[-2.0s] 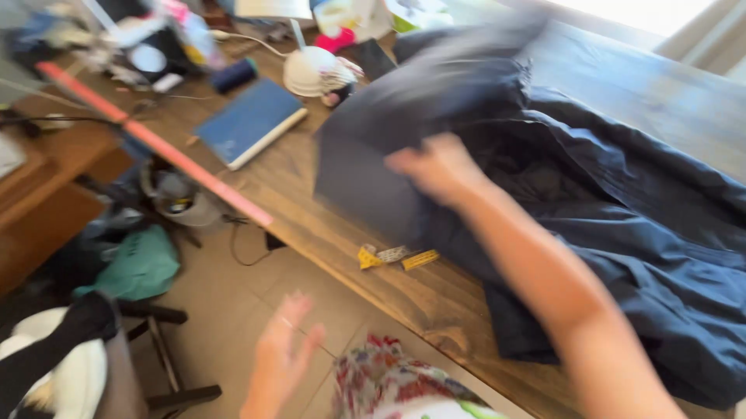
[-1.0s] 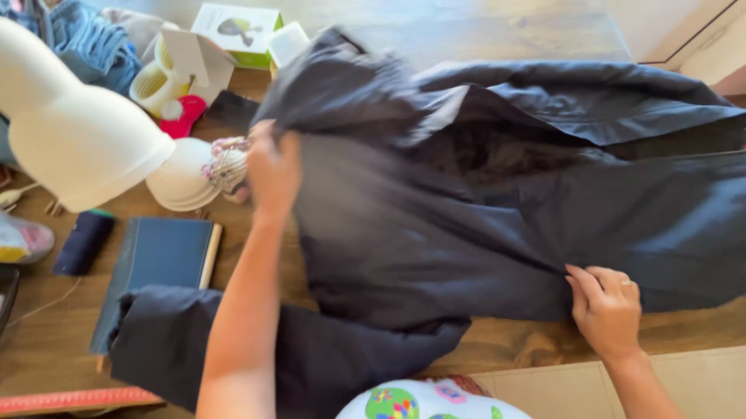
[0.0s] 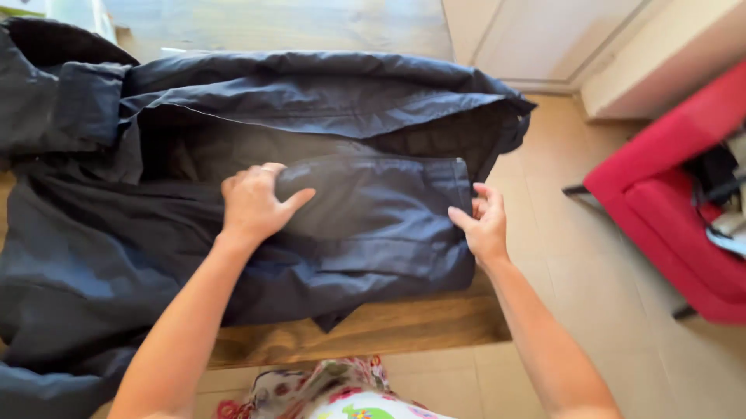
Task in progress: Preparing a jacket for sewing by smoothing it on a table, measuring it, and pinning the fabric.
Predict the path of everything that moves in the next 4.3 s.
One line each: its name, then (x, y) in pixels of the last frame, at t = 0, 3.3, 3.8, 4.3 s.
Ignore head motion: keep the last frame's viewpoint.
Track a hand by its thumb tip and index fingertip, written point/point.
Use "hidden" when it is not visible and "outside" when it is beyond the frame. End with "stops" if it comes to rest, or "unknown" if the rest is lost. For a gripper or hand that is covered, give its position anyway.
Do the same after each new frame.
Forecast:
dark navy hooded jacket: (251, 186) (347, 154) (361, 149) (353, 156)
left hand: (312, 196)/(281, 172) (345, 84)/(331, 109) (357, 69)/(337, 98) (357, 79)/(338, 102)

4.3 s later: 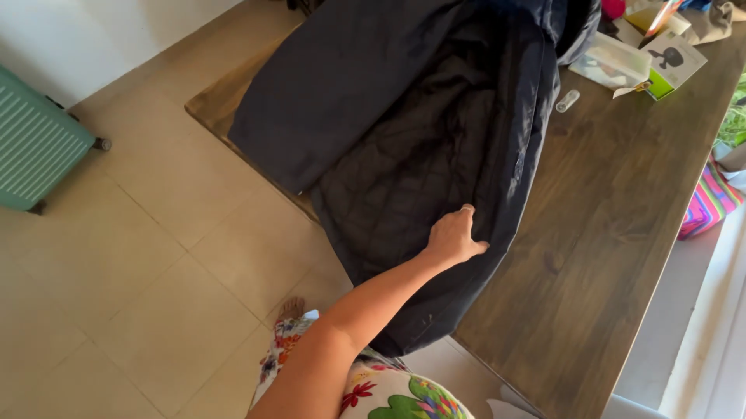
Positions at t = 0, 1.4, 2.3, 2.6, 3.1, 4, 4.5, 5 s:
dark navy hooded jacket: (402, 134) (405, 160) (409, 155) (397, 139) (396, 130) (415, 113) (398, 123) (399, 116)
left hand: (482, 248)/(469, 217) (395, 264)/(388, 244) (382, 342)/(379, 321) (354, 345)/(351, 339) (289, 185)/(306, 174) (242, 73)/(254, 74) (285, 193)/(293, 188) (280, 224)/(282, 224)
right hand: (584, 354)/(584, 363) (508, 205)/(501, 198) (504, 216)/(519, 212) (499, 206)/(487, 197) (485, 243)/(489, 230) (469, 200)/(473, 190) (404, 164)/(402, 158) (428, 143)/(453, 156)

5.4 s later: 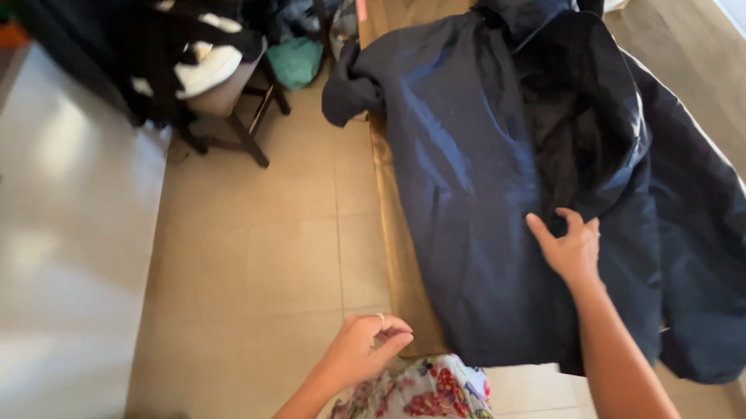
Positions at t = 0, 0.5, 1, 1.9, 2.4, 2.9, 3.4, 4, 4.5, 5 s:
dark navy hooded jacket: (536, 186) (529, 188) (486, 128) (491, 181) (474, 146) (472, 109) (483, 96) (487, 114) (494, 99) (492, 127)
left hand: (412, 340)/(414, 340) (344, 259)/(347, 251) (467, 175)/(466, 171) (473, 70)/(476, 70) (469, 2)/(463, 4) (439, 24)/(450, 26) (513, 22)/(507, 40) (502, 31)/(521, 24) (517, 14)/(520, 9) outside
right hand: (531, 222)/(558, 210) (537, 210)/(543, 209) (486, 220)/(483, 213) (600, 372)/(586, 378) (542, 286)/(546, 292) (517, 67)/(507, 77) (530, 30)/(544, 23) (541, 76)/(546, 76) (516, 66)/(520, 65) (581, 160)/(580, 160)

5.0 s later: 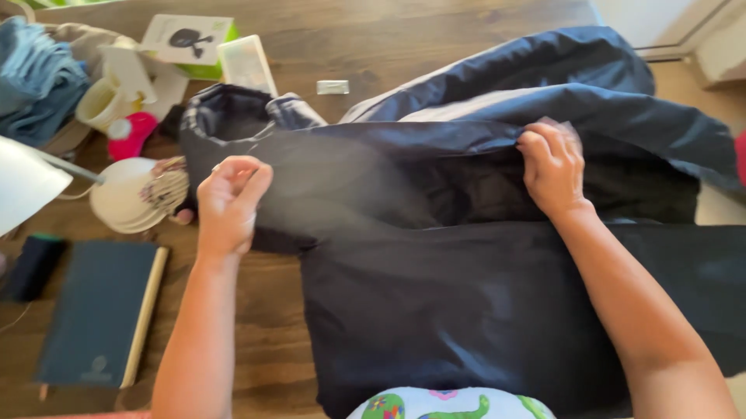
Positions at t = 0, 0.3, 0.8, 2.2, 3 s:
dark navy hooded jacket: (478, 227) (482, 230) (483, 225) (473, 229) (497, 218)
left hand: (268, 172)/(262, 171) (236, 190)/(232, 194) (422, 185)/(406, 161) (344, 156)/(344, 154) (348, 158)/(344, 158)
right hand: (519, 140)/(519, 141) (533, 157)/(523, 163) (526, 154)/(514, 150) outside outside

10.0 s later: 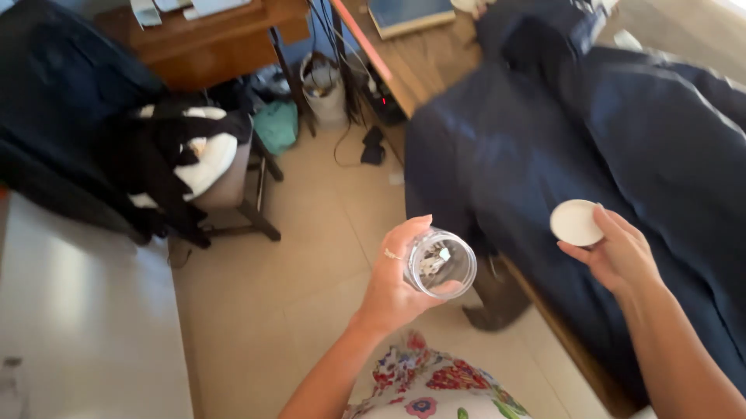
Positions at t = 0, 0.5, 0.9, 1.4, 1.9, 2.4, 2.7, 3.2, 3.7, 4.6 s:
small clear jar of metal notions: (439, 264) (439, 98) (433, 36) (451, 44) (456, 34) (449, 55) (445, 68) (441, 76) (449, 65) (442, 81)
round white jar lid: (577, 222) (519, 151) (460, 72) (444, 25) stops
left hand: (457, 287)/(427, 224) (455, 109)/(430, 68) (445, 47)/(432, 9) (455, 53)/(454, 25) (455, 36)/(458, 17) (451, 63)/(454, 36) (447, 75)/(453, 47) (441, 84)/(449, 55) (444, 68)/(459, 49) (440, 96)/(447, 62)
right hand: (596, 209)/(585, 210) (525, 155)/(537, 141) (463, 91)/(477, 78) (445, 71)/(460, 61) (448, 66)/(458, 59) (439, 73)/(447, 76) (439, 97)/(444, 98) (429, 101)/(441, 109) (435, 81)/(446, 81) (478, 89)/(473, 91)

